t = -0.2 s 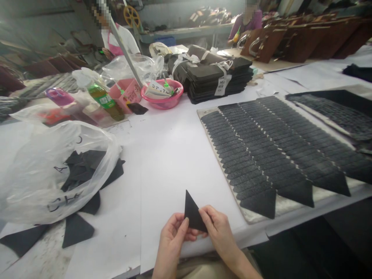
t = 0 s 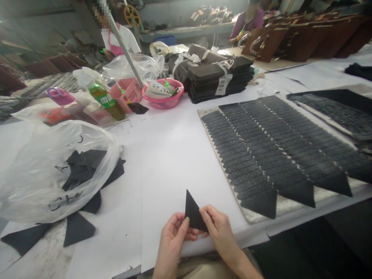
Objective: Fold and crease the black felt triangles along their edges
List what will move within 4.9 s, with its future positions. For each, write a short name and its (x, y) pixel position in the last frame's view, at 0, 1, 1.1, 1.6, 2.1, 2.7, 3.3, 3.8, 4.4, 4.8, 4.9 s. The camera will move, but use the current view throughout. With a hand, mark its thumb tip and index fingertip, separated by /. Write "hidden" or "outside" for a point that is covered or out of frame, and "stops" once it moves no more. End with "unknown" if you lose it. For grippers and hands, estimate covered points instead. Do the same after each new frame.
black felt triangle: (194, 213) (193, 213) (193, 213) (193, 213) (191, 217) (190, 219) stops
left hand: (191, 217)/(191, 219) (190, 216)/(190, 219) (190, 216)/(190, 219) (190, 217)/(190, 219) (182, 207)/(181, 202) (182, 202)/(184, 201) (180, 202)/(182, 201) (179, 201)/(180, 201) (177, 201)/(179, 202) (175, 199)/(178, 201) (174, 200)/(177, 200)
right hand: (202, 211)/(201, 222) (201, 210)/(201, 222) (201, 210)/(201, 221) (200, 211)/(200, 220) (197, 217)/(198, 222) stops

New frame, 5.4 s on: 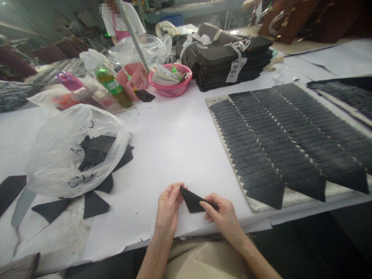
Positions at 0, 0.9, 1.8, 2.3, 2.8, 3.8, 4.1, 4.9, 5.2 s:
right hand: (202, 202)/(204, 206) (203, 201)/(204, 205) (202, 202)/(203, 205) (202, 203)/(205, 203) (205, 200)/(208, 201) (211, 193)/(208, 206) stops

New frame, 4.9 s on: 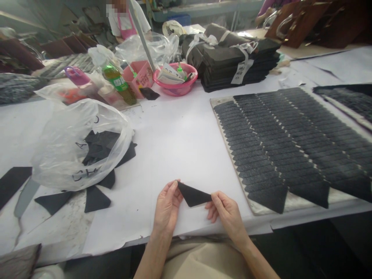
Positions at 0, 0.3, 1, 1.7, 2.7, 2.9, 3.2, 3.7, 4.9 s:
black felt triangle: (193, 196) (193, 196) (194, 196) (194, 196) (193, 196) (193, 196) (193, 196) (194, 207) (181, 229)
left hand: (177, 182)/(178, 181) (177, 183)/(178, 181) (180, 185)/(179, 182) (180, 185)/(178, 182) (182, 185)/(179, 181) (181, 185)/(180, 181) (179, 186)/(179, 182) (178, 191)/(179, 184) (197, 201)/(197, 199)
right hand: (213, 194)/(209, 206) (213, 194)/(210, 206) (212, 193)/(209, 206) (212, 194)/(209, 206) (211, 196)/(209, 203) (211, 196)/(209, 203) (207, 199)/(206, 199) (212, 207)/(202, 207) (198, 198)/(199, 199)

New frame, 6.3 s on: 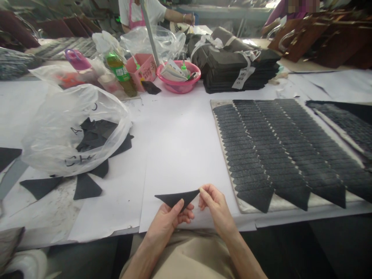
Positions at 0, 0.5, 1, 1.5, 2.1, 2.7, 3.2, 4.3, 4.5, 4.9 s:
black felt triangle: (179, 200) (175, 199) (175, 200) (177, 203) (173, 201) (173, 202) (173, 204) (187, 214) stops
left hand: (186, 202)/(191, 204) (185, 199)/(190, 206) (186, 199)/(191, 212) (189, 200)/(190, 204) (186, 199)/(183, 198) (184, 199)/(183, 198) (187, 202)/(185, 205) (174, 199)/(180, 192) (182, 195)/(185, 190) (187, 195)/(188, 199)
right hand: (202, 188)/(200, 195) (194, 192)/(195, 199) (192, 193)/(193, 200) (192, 195)/(194, 204) (198, 196)/(198, 207) (202, 193)/(196, 205) (201, 194)/(200, 207) (193, 193)/(196, 201) (192, 194)/(195, 202) (190, 195)/(192, 200)

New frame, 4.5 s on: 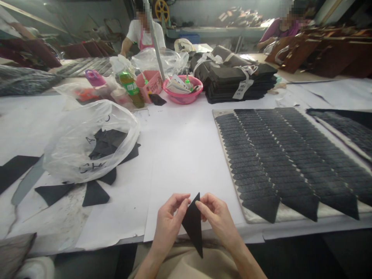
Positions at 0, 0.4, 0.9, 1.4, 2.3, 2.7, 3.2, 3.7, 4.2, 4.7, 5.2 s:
black felt triangle: (193, 222) (194, 224) (193, 228) (182, 221) (192, 217) (190, 221) (191, 227) (189, 226) (189, 228) (186, 222) (178, 199)
left hand: (188, 202)/(190, 198) (192, 202)/(193, 207) (194, 201)/(195, 209) (196, 209)/(198, 211) (189, 213)/(195, 205) (190, 211)/(194, 207) (190, 210)/(193, 211) (191, 208)/(193, 209) (191, 206)/(193, 211) (191, 212)/(196, 215) (191, 212)/(195, 215)
right hand: (197, 201)/(200, 209) (195, 202)/(197, 208) (199, 198)/(197, 201) (199, 198)/(201, 204) (196, 203)/(198, 205) (194, 207)/(195, 209) (193, 209)/(195, 212) (194, 208)/(197, 211) (192, 211)/(196, 213) (195, 217)/(198, 221) (206, 218)/(202, 214)

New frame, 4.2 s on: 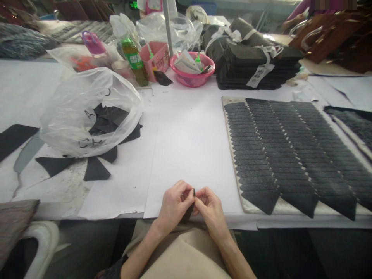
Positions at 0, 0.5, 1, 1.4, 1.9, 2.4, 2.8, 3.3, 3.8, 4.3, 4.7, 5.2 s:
black felt triangle: (188, 212) (185, 205) (179, 184) stops
left hand: (192, 191)/(193, 196) (191, 197)/(196, 200) (191, 197)/(194, 200) (189, 201)/(195, 199) stops
right hand: (193, 196)/(197, 198) (196, 202)/(198, 206) (205, 204)/(201, 200) (203, 201)/(199, 201) (206, 203)/(200, 201) (205, 203)/(198, 199) (205, 203)/(198, 198) (209, 203)/(202, 199) (207, 203)/(202, 200) (204, 203)/(200, 200) (203, 200)/(201, 199) (198, 197)/(200, 200)

